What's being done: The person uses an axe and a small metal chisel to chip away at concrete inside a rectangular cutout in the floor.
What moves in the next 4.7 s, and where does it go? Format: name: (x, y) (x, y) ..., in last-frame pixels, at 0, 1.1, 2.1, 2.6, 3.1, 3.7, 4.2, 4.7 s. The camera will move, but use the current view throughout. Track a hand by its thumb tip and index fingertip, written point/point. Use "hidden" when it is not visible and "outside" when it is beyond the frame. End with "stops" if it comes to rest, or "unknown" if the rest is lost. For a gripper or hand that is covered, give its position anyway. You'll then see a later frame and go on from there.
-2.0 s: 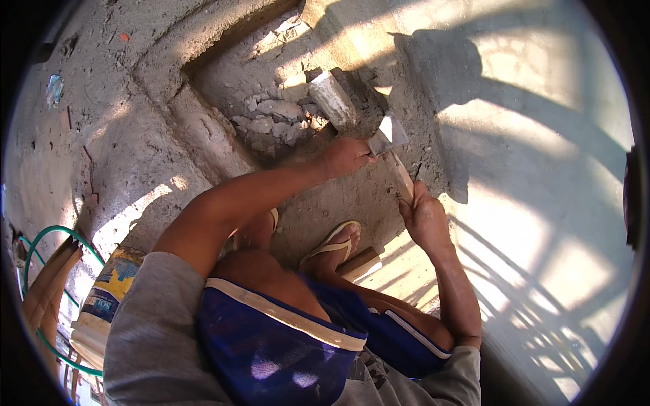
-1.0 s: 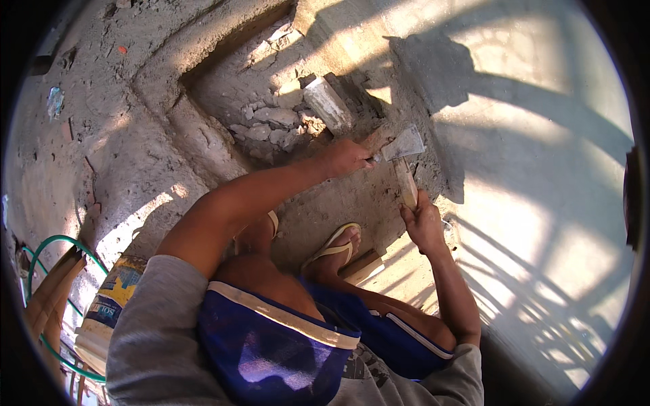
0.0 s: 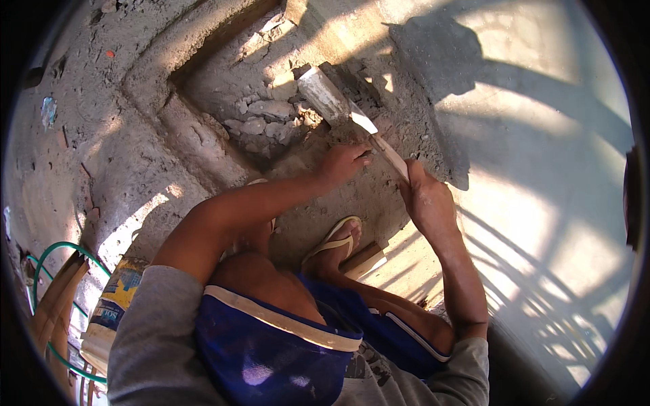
wooden-handled axe: (384, 148) (412, 149) (534, 191) (534, 158) (433, 149) (397, 186) (387, 197) (389, 195)
small metal chisel: (365, 154) (358, 135) (363, 144) (368, 139) (371, 147) (340, 161) (291, 145) (330, 143)
left hand: (372, 162)/(369, 153) (363, 142)/(358, 138) (364, 153)/(362, 148) (369, 149)/(371, 142) (370, 159)/(367, 151) (337, 167)/(342, 161) (289, 139)/(288, 135) (334, 145)/(331, 142)
right hand: (407, 181)/(416, 164) (410, 192)/(415, 180) (461, 188)/(473, 177) (476, 181)/(487, 170) (421, 186)/(430, 181) (392, 214)/(396, 212) (380, 223)/(386, 221) (387, 217)/(389, 217)

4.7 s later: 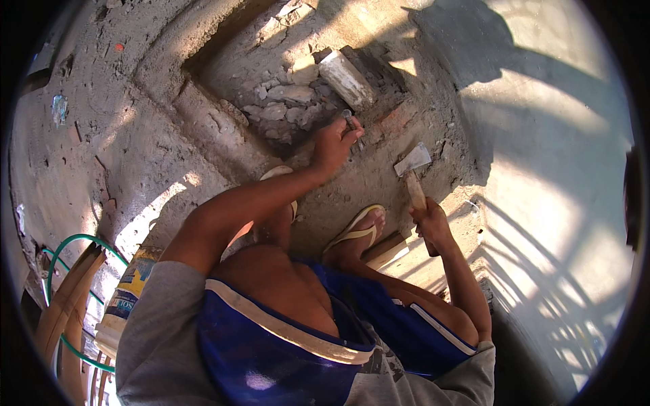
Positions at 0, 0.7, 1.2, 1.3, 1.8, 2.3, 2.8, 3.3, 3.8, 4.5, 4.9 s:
wooden-handled axe: (414, 184) (558, 103) (526, 75) (537, 147) (489, 162) (413, 156) (444, 138) (451, 112) (436, 108) (427, 153) (446, 166)
small metal chisel: (353, 129) (367, 130) (372, 131) (374, 133) (381, 134) (380, 140) (351, 126) (367, 130) (371, 135) (380, 134) (370, 168)
left hand: (358, 131)/(355, 128) (368, 138)/(368, 132) (373, 144)/(371, 135) (375, 143)/(375, 135) (378, 144)/(379, 138) (379, 146)/(381, 139) (354, 120)/(356, 118) (369, 139)/(370, 134) (370, 144)/(372, 137) (377, 145)/(381, 139) (371, 178)/(380, 173)
right hand: (412, 207)/(414, 207) (490, 131)/(499, 99) (455, 139)/(466, 124) (452, 154)/(464, 138) (446, 176)/(462, 159) (424, 186)/(438, 180) (431, 178)/(435, 172) (441, 168)/(450, 151) (437, 164)/(448, 150) (436, 184)/(450, 176) (438, 199)/(441, 197)

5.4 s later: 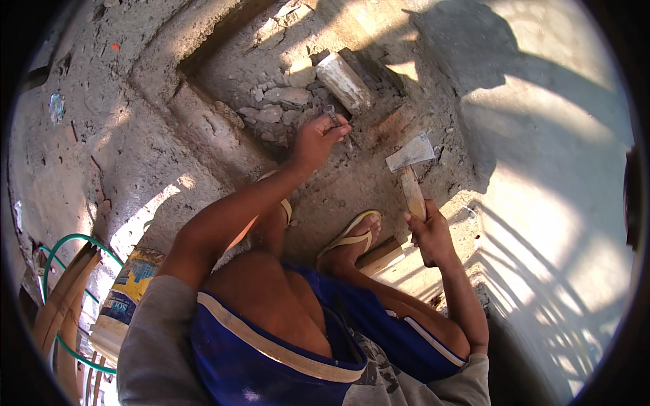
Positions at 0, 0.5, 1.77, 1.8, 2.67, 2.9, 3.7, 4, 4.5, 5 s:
wooden-handled axe: (410, 180) (409, 171) (403, 195) (402, 196) (540, 197) (384, 168) (393, 177) (387, 179) (384, 168) (410, 113)
small metal chisel: (338, 126) (351, 142) (304, 141) (307, 144) (338, 158) (346, 159) (288, 115) (320, 137) (329, 151) (329, 150)
left hand: (343, 128)/(345, 124) (356, 149)/(358, 144) (306, 138)/(308, 133) (309, 144)/(311, 139) (337, 166)/(341, 158) (344, 168)/(347, 158) (301, 118)/(301, 116) (323, 140)/(324, 139) (331, 158)/(329, 155) (332, 157)/(333, 154)
right hand: (407, 216)/(412, 210) (409, 210)/(416, 201) (410, 223)/(418, 218) (408, 223)/(417, 218) (458, 207)/(477, 164) (394, 200)/(398, 181) (392, 212)/(401, 209) (391, 214)/(399, 209) (390, 204)/(400, 198) (403, 174)/(413, 155)

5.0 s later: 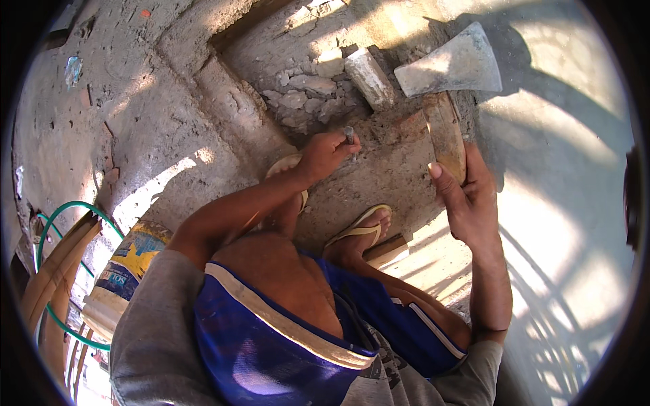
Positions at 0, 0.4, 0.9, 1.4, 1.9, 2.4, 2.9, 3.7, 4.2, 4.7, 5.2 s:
wooden-handled axe: (442, 114) (483, 120) (460, 129) (425, 144) (422, 175) (389, 171) (413, 174) (388, 195) (474, 150) (403, 165) (406, 203)
small metal chisel: (351, 141) (357, 148) (349, 142) (342, 140) (356, 156) (355, 159) (325, 104) (334, 142) (351, 157) (348, 149) (312, 113)
left hand: (353, 148)/(355, 145) (360, 154)/(362, 150) (355, 151)/(357, 149) (347, 147)/(348, 146) (355, 164)/(357, 158) (355, 167)/(357, 160) (326, 101)/(330, 100) (342, 150)/(342, 147) (352, 166)/(349, 159) (349, 155)/(351, 152) (311, 106)/(313, 103)
right hand: (431, 169)/(439, 153) (443, 177)/(458, 153) (446, 175)/(454, 162) (423, 183)/(429, 171) (414, 202)/(425, 181) (399, 200)/(409, 190) (411, 203)/(416, 203) (399, 220)/(408, 214) (446, 194)/(457, 171) (407, 201)/(419, 193) (405, 228)/(416, 223)

